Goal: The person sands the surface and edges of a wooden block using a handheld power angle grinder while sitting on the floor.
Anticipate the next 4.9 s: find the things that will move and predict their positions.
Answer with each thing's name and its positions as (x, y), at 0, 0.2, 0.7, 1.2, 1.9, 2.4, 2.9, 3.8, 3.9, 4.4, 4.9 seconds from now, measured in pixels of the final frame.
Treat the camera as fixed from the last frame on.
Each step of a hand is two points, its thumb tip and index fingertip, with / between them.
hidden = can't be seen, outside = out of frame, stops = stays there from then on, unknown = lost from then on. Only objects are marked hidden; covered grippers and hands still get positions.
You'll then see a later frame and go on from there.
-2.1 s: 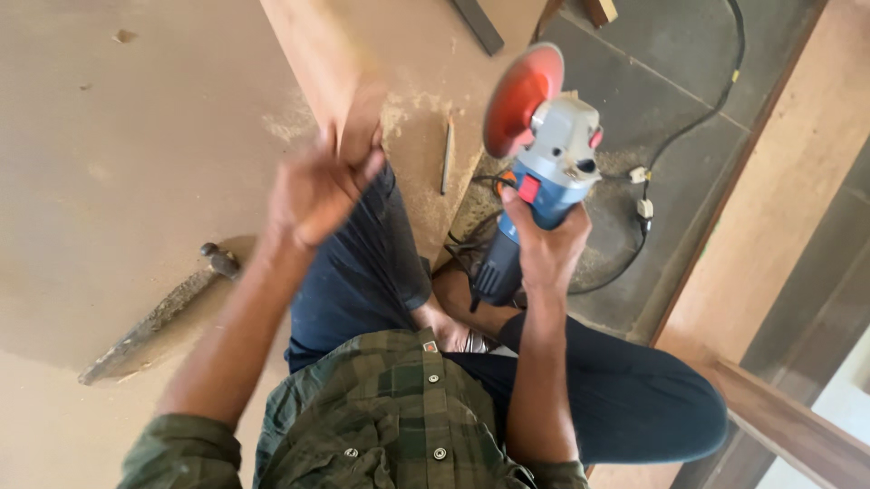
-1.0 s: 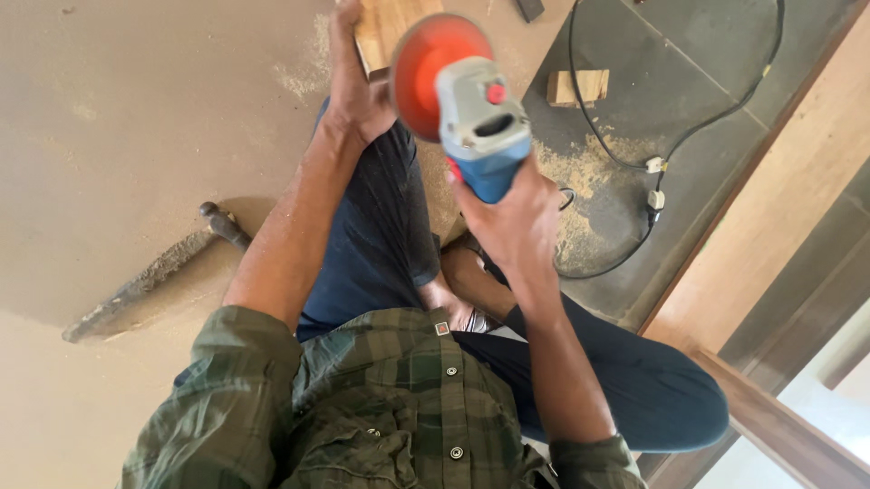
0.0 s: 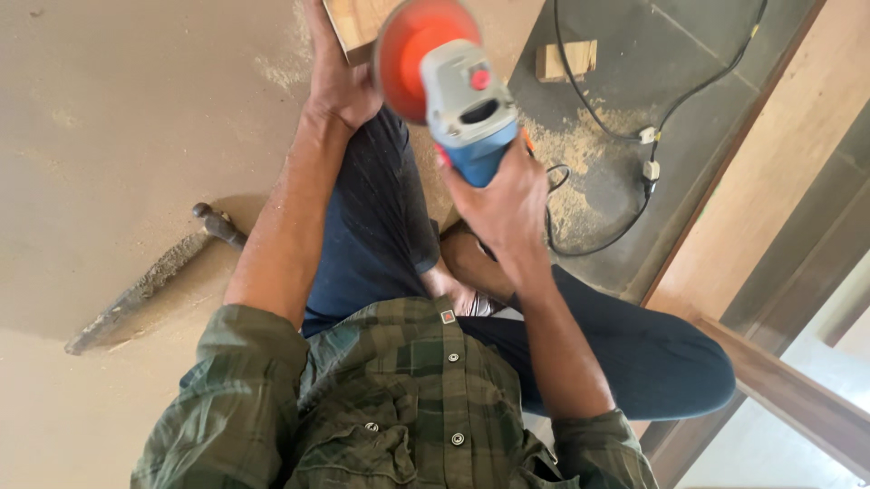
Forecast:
blue angle grinder with red disc: (468, 111) (434, 118) (530, 103) (431, 112) (480, 115) (515, 97) (431, 120) (468, 113) (512, 96) (534, 126) (430, 99)
long wooden block: (357, 20) (347, 10) (377, 14) outside (374, 16) (379, 20) outside (373, 11) (387, 19) (383, 13) outside
left hand: outside outside (300, 0)/outside outside/(422, 1) outside (300, 3)/outside outside/(419, 6) (308, 0)/outside (307, 3)/outside (309, 5)/outside outside
right hand: (446, 155)/(490, 122) (417, 162)/(464, 124) (491, 144)/(527, 119) (419, 163)/(462, 125) (454, 158)/(491, 129) (480, 143)/(524, 111) (420, 168)/(464, 132) (445, 157)/(488, 128) (479, 145)/(518, 121) (496, 166)/(532, 144) (418, 150)/(459, 117)

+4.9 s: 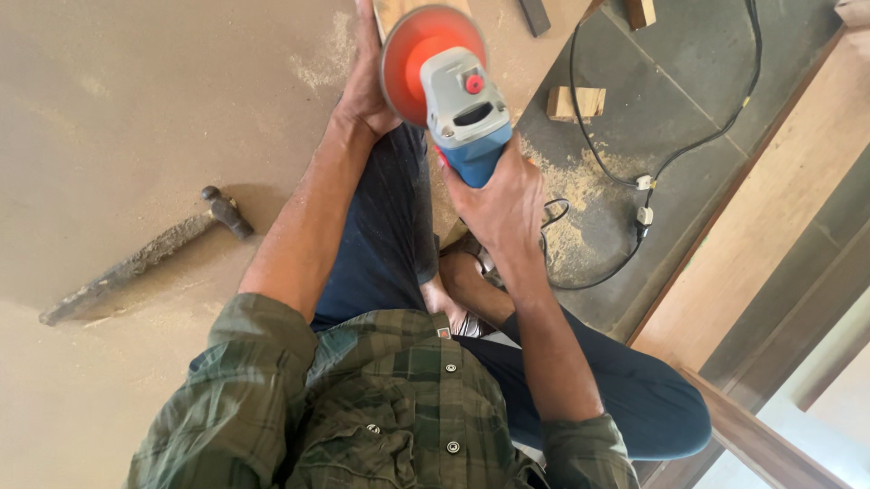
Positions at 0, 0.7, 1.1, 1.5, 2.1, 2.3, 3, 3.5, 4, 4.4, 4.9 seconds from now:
blue angle grinder with red disc: (465, 114) (517, 114) (506, 117) (479, 124) (581, 162) (555, 156) (509, 117) (497, 115) (462, 129) (545, 146) (551, 152)
long wooden block: (397, 9) (419, 23) (415, 27) (415, 11) (428, 21) (397, 30) (395, 33) (399, 34) (383, 16) (405, 36) (407, 35)
left hand: (357, 1)/(438, 7) outside outside (360, 8)/(438, 2) (395, 18)/(406, 2) (348, 8)/(396, 10) (347, 5)/outside (349, 11)/outside (354, 3)/(427, 6) (357, 11)/(420, 21) (361, 1)/(412, 2)
right hand: (447, 160)/(489, 134) (479, 151)/(524, 128) (474, 156)/(517, 133) (457, 166)/(496, 138) (548, 179)/(571, 170) (515, 185)/(544, 169) (468, 159)/(509, 131) (459, 158)/(497, 124) (441, 173)/(483, 137) (502, 176)/(537, 155) (510, 181)/(538, 162)

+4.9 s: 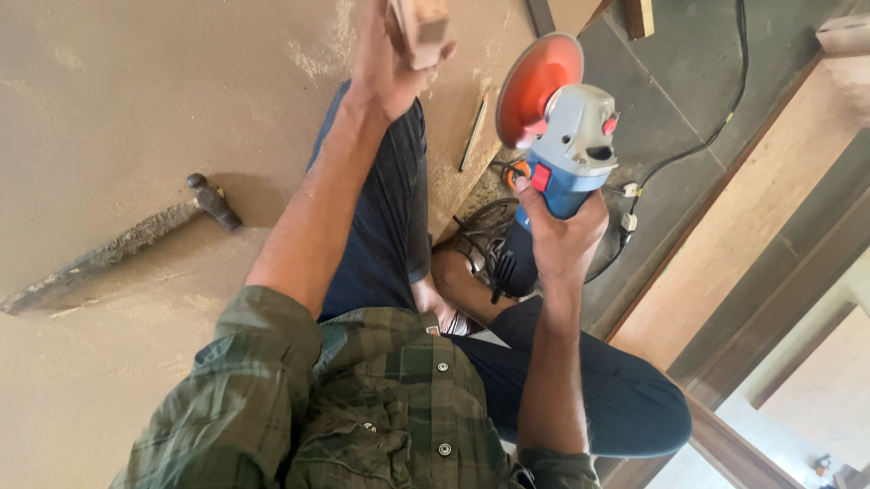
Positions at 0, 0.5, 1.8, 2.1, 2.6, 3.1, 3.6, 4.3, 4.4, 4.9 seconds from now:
blue angle grinder with red disc: (564, 156) (569, 164) (470, 125) (531, 116) (473, 126) (559, 118) (499, 125) (566, 136) (563, 143) (482, 125)
long wooden block: (421, 27) (464, 19) (392, 10) (421, 29) (381, 14) (417, 14) (415, 4) (418, 12) (424, 15) outside
left hand: outside outside (339, 0)/(452, 13) (334, 1)/outside outside outside outside outside outside outside
right hand: (523, 183)/(550, 165) (527, 190)/(555, 174) (446, 169)/(486, 136) (492, 158)/(527, 136) (450, 169)/(494, 137) (515, 155)/(552, 137) (468, 169)/(508, 139) (521, 163)/(556, 154) (519, 172)/(553, 160) (452, 170)/(497, 135)

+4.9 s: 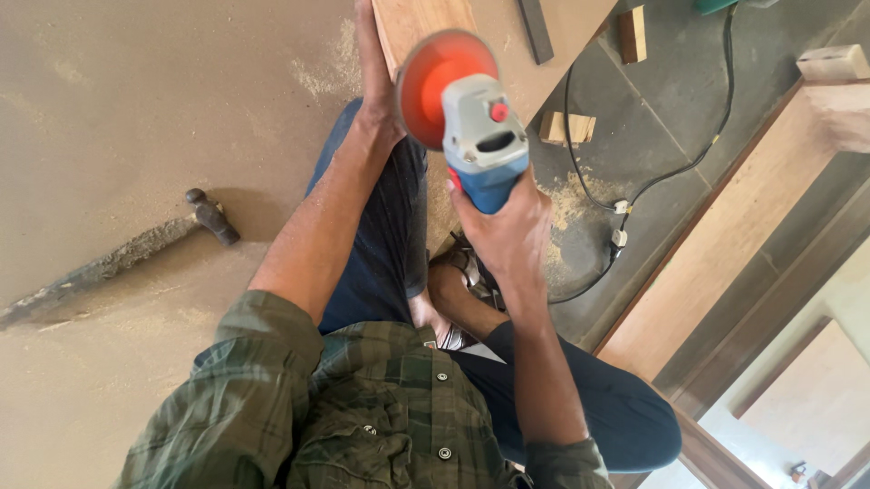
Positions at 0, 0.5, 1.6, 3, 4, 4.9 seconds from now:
blue angle grinder with red disc: (483, 141) (518, 141) (481, 139) (549, 155) (493, 141) (541, 151)
long wooden block: (419, 22) (424, 34) (407, 20) (428, 38) (418, 21) (424, 35)
left hand: (356, 9)/(443, 11) (384, 22)/outside (367, 12)/outside outside/(442, 14) outside/(445, 7) outside/(437, 9)
right hand: (454, 183)/(496, 151) (479, 177)/(516, 154) (457, 180)/(498, 147) (503, 188)/(541, 168) (460, 184)/(496, 159) (492, 181)/(529, 165)

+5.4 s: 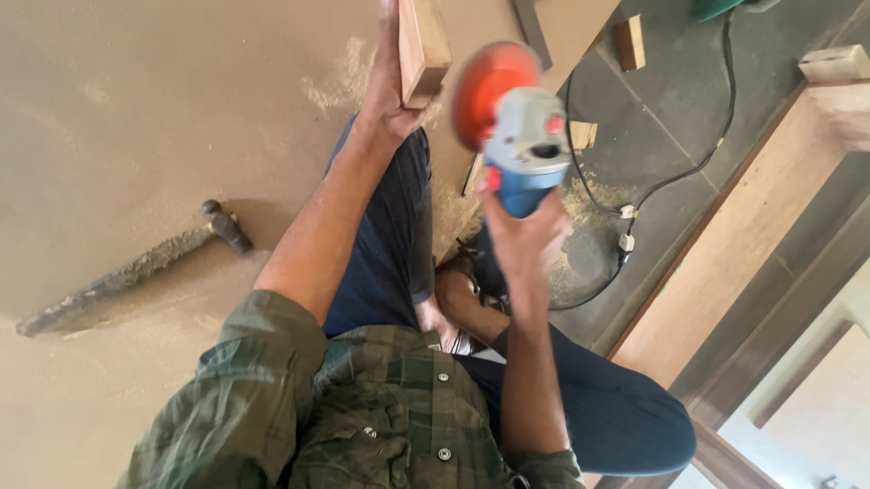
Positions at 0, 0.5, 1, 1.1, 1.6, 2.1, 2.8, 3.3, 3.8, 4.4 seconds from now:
blue angle grinder with red disc: (523, 149) (480, 143) (502, 154) (482, 148) (518, 161) (552, 181) (579, 215) (591, 218) (582, 221) (603, 206)
long wooden block: (423, 48) (411, 22) (421, 41) (416, 24) (422, 47) (415, 30) outside outside hidden hidden
left hand: (383, 12)/(435, 12) (379, 7)/(441, 11) (382, 8)/(437, 13) (382, 9)/(443, 13) (381, 12)/(434, 17) outside/(434, 8) (450, 48)/(422, 3) (391, 50)/outside outside (547, 291)/(536, 251)
right hand: (481, 184)/(516, 166) (453, 185)/(492, 159) (466, 190)/(500, 169) (455, 189)/(490, 166) (479, 192)/(511, 175) (525, 191)/(541, 181) (590, 207)/(569, 207) (595, 209)/(579, 204) (586, 211)/(576, 206) (582, 221)/(579, 202)

